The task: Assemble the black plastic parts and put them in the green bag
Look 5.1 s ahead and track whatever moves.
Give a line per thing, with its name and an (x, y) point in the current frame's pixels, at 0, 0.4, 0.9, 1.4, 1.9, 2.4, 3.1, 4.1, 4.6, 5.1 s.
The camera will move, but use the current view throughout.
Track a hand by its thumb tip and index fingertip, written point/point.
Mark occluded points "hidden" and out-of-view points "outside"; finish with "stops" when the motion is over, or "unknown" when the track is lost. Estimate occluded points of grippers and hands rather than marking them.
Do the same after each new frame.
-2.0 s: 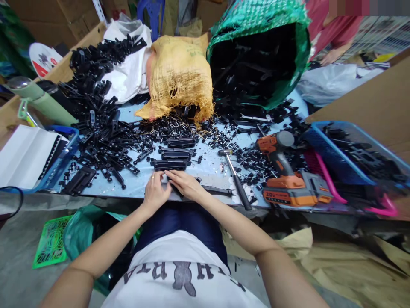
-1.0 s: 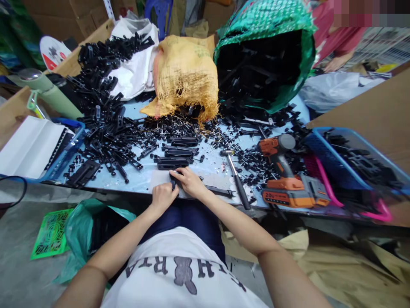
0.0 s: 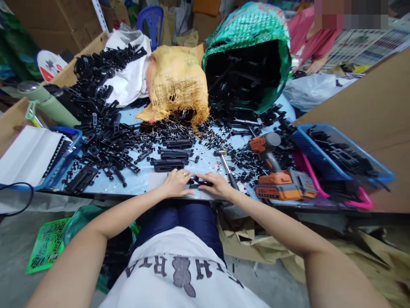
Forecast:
black plastic bracket: (192, 181) (193, 182) (197, 240) (175, 188) (162, 171) stops
black plastic bracket: hidden hidden hidden hidden hidden (192, 125) (200, 179) (184, 171) (186, 179) (182, 180)
long black plastic strip: (205, 183) (203, 184) (211, 251) hidden hidden hidden hidden hidden hidden hidden
left hand: (193, 191)/(193, 175) (191, 192)/(192, 177) (181, 224)/(187, 230) (179, 196)/(181, 182) (170, 176)/(170, 163) (145, 153)/(143, 153) (176, 179)/(175, 175) (178, 172)/(182, 163) (175, 185)/(182, 176) (175, 183)/(181, 179)
right hand: (200, 189)/(196, 177) (202, 188)/(204, 179) (212, 232)/(203, 234) (182, 149)/(188, 140) (187, 116)/(190, 112) (197, 121)/(190, 127) (205, 185)/(204, 177) (183, 182)/(184, 165) (225, 129)/(228, 127) (230, 120)/(229, 124)

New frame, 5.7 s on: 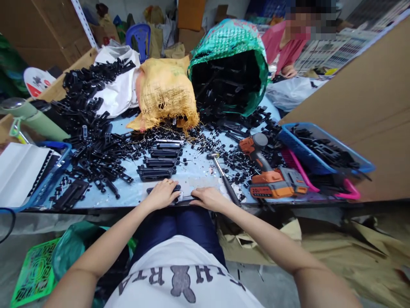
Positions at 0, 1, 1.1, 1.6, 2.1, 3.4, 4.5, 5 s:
black plastic bracket: (174, 190) (175, 190) (175, 190) (175, 190) (171, 192) (178, 192) (156, 197) (176, 194)
long black plastic strip: (187, 199) (197, 194) (197, 194) (197, 194) (197, 194) (191, 194) (203, 198) (201, 191)
left hand: (180, 193)/(179, 185) (190, 167)/(192, 167) (191, 163)/(193, 165) (156, 187)/(156, 183) (156, 191)/(160, 184) (184, 198)/(182, 188) (164, 200)/(159, 204) (184, 201)/(179, 186)
right hand: (191, 204)/(195, 199) (199, 173)/(200, 171) (202, 160)/(201, 157) (200, 159)/(199, 157) (188, 189)/(185, 187) (188, 198)/(182, 186) (156, 200)/(150, 189) (190, 196)/(185, 184)

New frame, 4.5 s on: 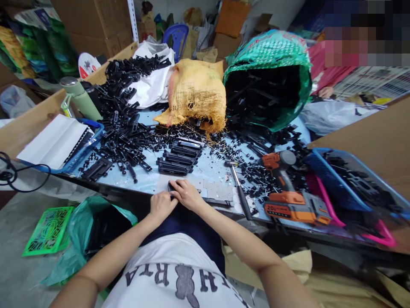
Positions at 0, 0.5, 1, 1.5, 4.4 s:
orange cordless drill: (286, 184) (286, 184) (286, 184) (286, 184) (194, 137)
black plastic bracket: (173, 189) (193, 190) (195, 192) (197, 221) hidden
long black plastic strip: (217, 202) (216, 195) (204, 198) (204, 222) hidden
left hand: (178, 195)/(171, 197) (198, 200)/(195, 184) (193, 193)/(184, 190) (183, 233)/(196, 200) (204, 168)/(198, 154)
right hand: (172, 192)/(168, 181) (205, 196)/(202, 184) (207, 202)/(217, 198) (184, 187)/(177, 176) (184, 150)/(185, 147)

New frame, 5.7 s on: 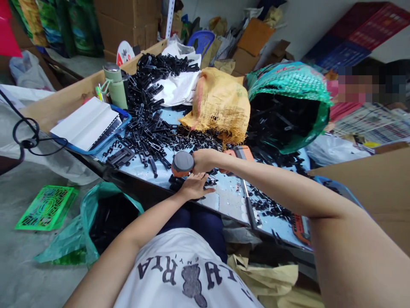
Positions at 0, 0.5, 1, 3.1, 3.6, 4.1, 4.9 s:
orange cordless drill: (208, 162) (215, 169) (259, 157) (247, 189) hidden hidden (291, 197)
bunch of assembled black brackets: (183, 183) (183, 183) (183, 183) (183, 183) (183, 183) (183, 183) (197, 174)
left hand: (214, 190)/(208, 175) (211, 188)/(207, 174) (208, 165)/(209, 156) (197, 197)/(201, 181) (200, 197)/(202, 181) (180, 186)/(180, 182) (176, 192)/(174, 191)
right hand: (196, 173)/(197, 170) (202, 183)/(198, 178) (237, 161)/(236, 159) (226, 197)/(224, 193) unknown

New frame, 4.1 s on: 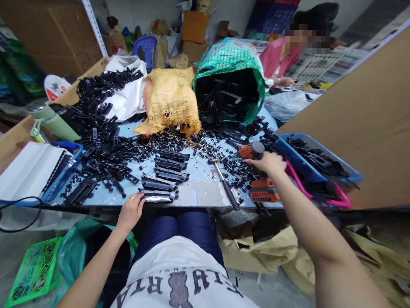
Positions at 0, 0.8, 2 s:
left hand: (145, 199)/(146, 195) (143, 206)/(146, 205) (85, 240)/(74, 238)

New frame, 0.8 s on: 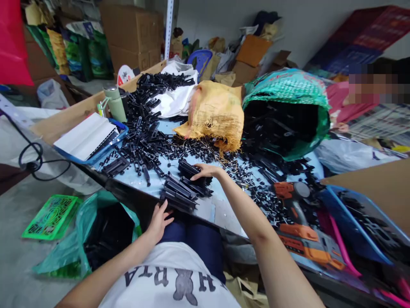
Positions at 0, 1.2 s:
left hand: (166, 201)/(166, 201) (110, 209)/(102, 203)
right hand: (193, 180)/(191, 168) (137, 218)/(139, 205)

